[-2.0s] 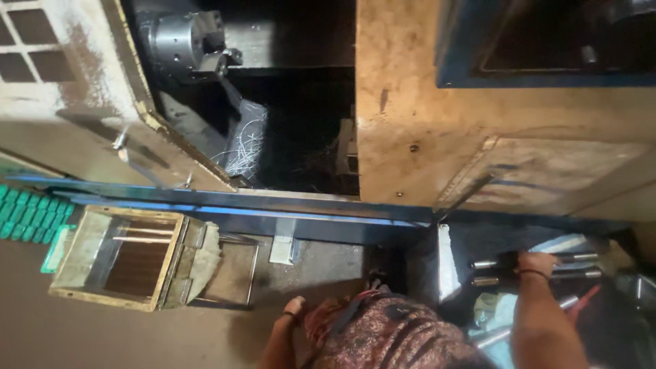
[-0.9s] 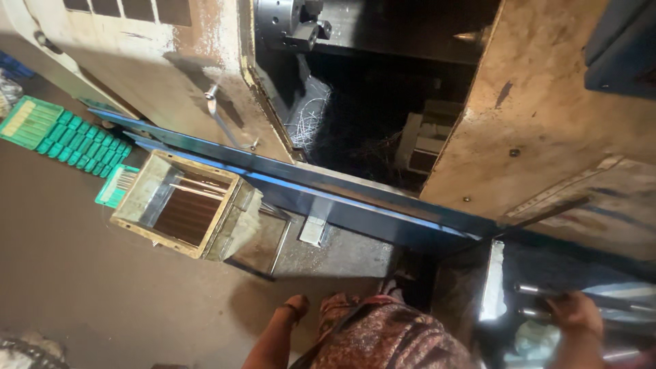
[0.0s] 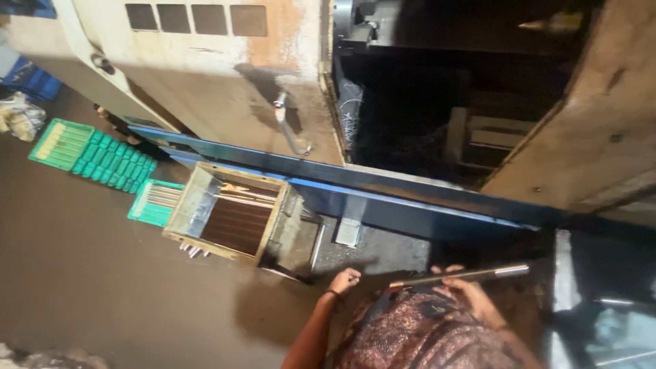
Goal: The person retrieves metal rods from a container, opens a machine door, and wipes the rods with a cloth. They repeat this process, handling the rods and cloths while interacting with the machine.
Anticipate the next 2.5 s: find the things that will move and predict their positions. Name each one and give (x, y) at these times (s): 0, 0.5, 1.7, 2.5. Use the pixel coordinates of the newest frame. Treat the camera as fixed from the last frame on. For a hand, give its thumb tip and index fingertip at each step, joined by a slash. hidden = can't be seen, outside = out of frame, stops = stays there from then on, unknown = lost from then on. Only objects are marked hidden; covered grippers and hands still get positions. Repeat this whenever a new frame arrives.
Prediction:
dark metal rod with machined ends: (459, 277) (478, 224) outside outside
sliding machine door with grid window: (231, 77) (231, 77) (244, 28) (229, 27)
left hand: (363, 272)/(365, 267) (320, 195)/(324, 189) (309, 88)/(295, 68) (310, 87)/(296, 67)
right hand: (443, 278)/(446, 272) (453, 224)/(461, 214) outside outside

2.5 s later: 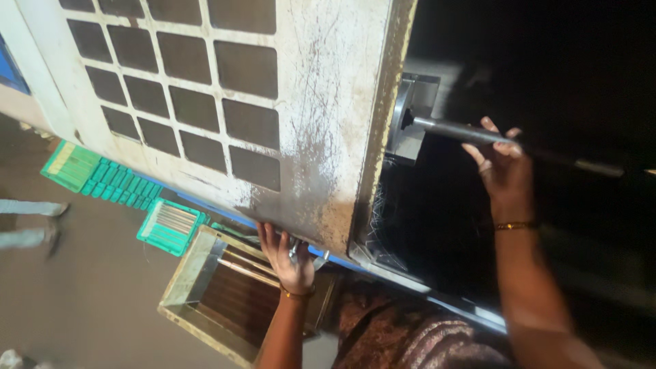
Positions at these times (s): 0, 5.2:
dark metal rod with machined ends: (518, 146) (476, 146)
sliding machine door with grid window: (226, 138) (250, 153)
left hand: (302, 242)/(286, 230) (329, 243)/(324, 237)

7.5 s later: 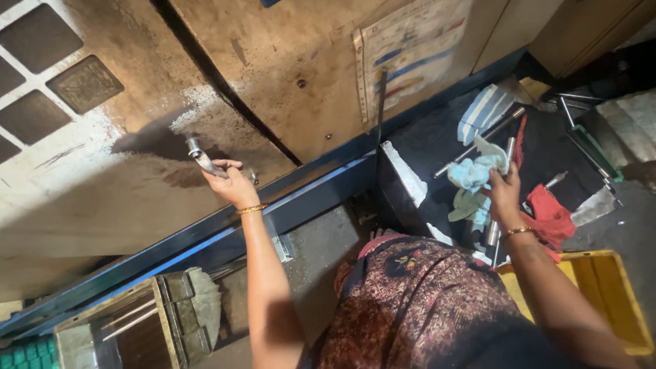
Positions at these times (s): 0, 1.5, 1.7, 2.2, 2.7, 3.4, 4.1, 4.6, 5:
sliding machine door with grid window: (102, 144) (94, 274) stops
shiny steel tube: (501, 195) (496, 195) (497, 197) (503, 201) (484, 193) (431, 204) (408, 240) (328, 268) (314, 301)
light blue cloth: (476, 176) (446, 186) (442, 186) (441, 187) (375, 198) (275, 299) outside (300, 313) (278, 287)
left hand: (232, 168)/(213, 156) (432, 201)/(433, 179) (424, 204)/(428, 191) (417, 185)/(422, 178) (353, 194)/(367, 204) (315, 241)/(308, 233) (274, 292)/(277, 275) (338, 245)/(331, 235) (298, 235)/(296, 227)
right hand: (490, 169)/(494, 160) (468, 210)/(486, 199) (475, 227)/(504, 214) (490, 211)/(491, 205) (486, 230)/(485, 214) (449, 246)/(444, 224) (424, 292)/(418, 265) (363, 304)/(354, 283) (356, 340)/(336, 300)

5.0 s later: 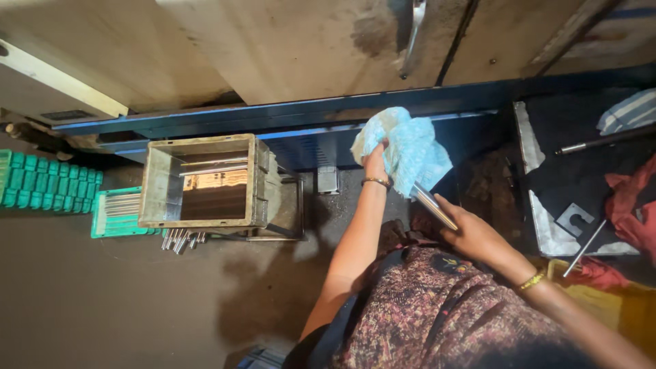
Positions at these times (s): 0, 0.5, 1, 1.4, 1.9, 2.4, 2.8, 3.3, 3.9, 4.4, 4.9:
shiny steel tube: (412, 187) (436, 199) (435, 161) (439, 175) (434, 140) (492, 145) (611, 156) (616, 183) (587, 181) (602, 183) (512, 184)
light blue cloth: (405, 149) (351, 135) (406, 168) (413, 175) (449, 198) (451, 205) (476, 215) (454, 196) (513, 228) (459, 210) (493, 223)
left hand: (385, 139)/(382, 134) (360, 122)/(356, 111) (411, 158)/(410, 140) (431, 168)/(430, 150) (472, 194)/(476, 177) (472, 194)/(480, 181) (476, 190)/(501, 191) (489, 186)/(489, 159) (535, 218)/(527, 185) (452, 193)/(458, 192) (503, 190)/(504, 179)
right hand: (443, 231)/(437, 191) (478, 255)/(469, 214) (462, 225)/(464, 185) (539, 184)/(492, 174) (503, 166)/(466, 161) (507, 171)/(521, 122) (607, 141)/(595, 153) outside/(650, 186) (585, 172)/(569, 181) outside (595, 168)/(555, 172)

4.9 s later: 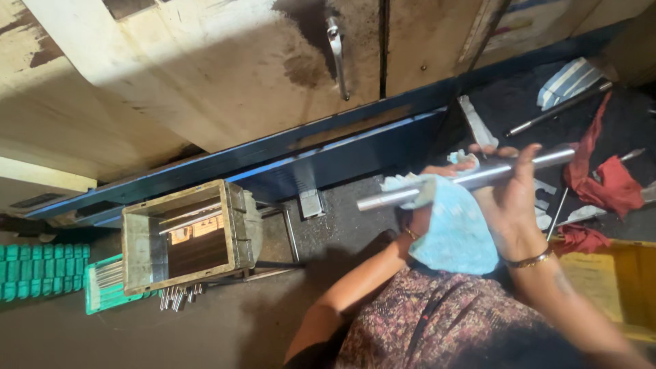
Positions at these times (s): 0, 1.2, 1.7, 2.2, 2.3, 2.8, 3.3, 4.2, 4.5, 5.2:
shiny steel tube: (466, 179) outside outside (544, 104) (513, 99) (497, 112) (505, 103) (453, 116) (402, 147) (362, 190)
light blue cloth: (451, 220) (514, 183) (573, 166) (565, 153) stops
long red cloth: (600, 176) (600, 176) (600, 176) (600, 176) (600, 176) (611, 153) outside outside (596, 125) (509, 226)
left hand: (456, 187)/(455, 176) (531, 190)/(538, 169) (554, 163)/(546, 128) (551, 126)/(535, 127) (523, 120)/(506, 124) (506, 122)/(490, 126) (517, 116)/(501, 118) (478, 114)/(467, 124) (401, 124)/(400, 138) (352, 170)/(354, 179)
right hand: (534, 152)/(501, 162) outside outside (628, 89)/(605, 83) (613, 94)/(609, 97) (608, 113)/(618, 117) outside (617, 144)/(618, 141) (623, 150)/(628, 139) (583, 250)/(575, 232)

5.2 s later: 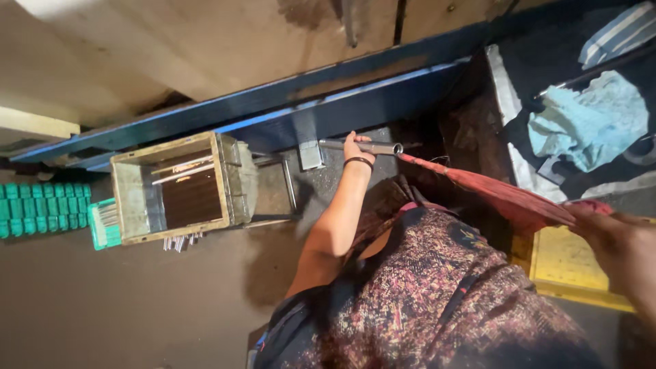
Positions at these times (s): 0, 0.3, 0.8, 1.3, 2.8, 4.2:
shiny steel tube: (361, 148) (351, 158) (344, 160) (352, 159) (397, 177) (434, 188)
long red cloth: (507, 195) (492, 207) (484, 204) (487, 216) (469, 228) (431, 187)
left hand: (351, 126)/(353, 136) (342, 137)/(344, 147) (337, 142)/(339, 151) (348, 139)/(348, 149) (397, 157)/(393, 168) (454, 184)/(450, 183)
right hand: (579, 226)/(575, 208) (557, 238)/(556, 220) (545, 238)/(545, 221) (515, 235)/(506, 213) (472, 221)/(502, 221) (498, 106)/(487, 110)

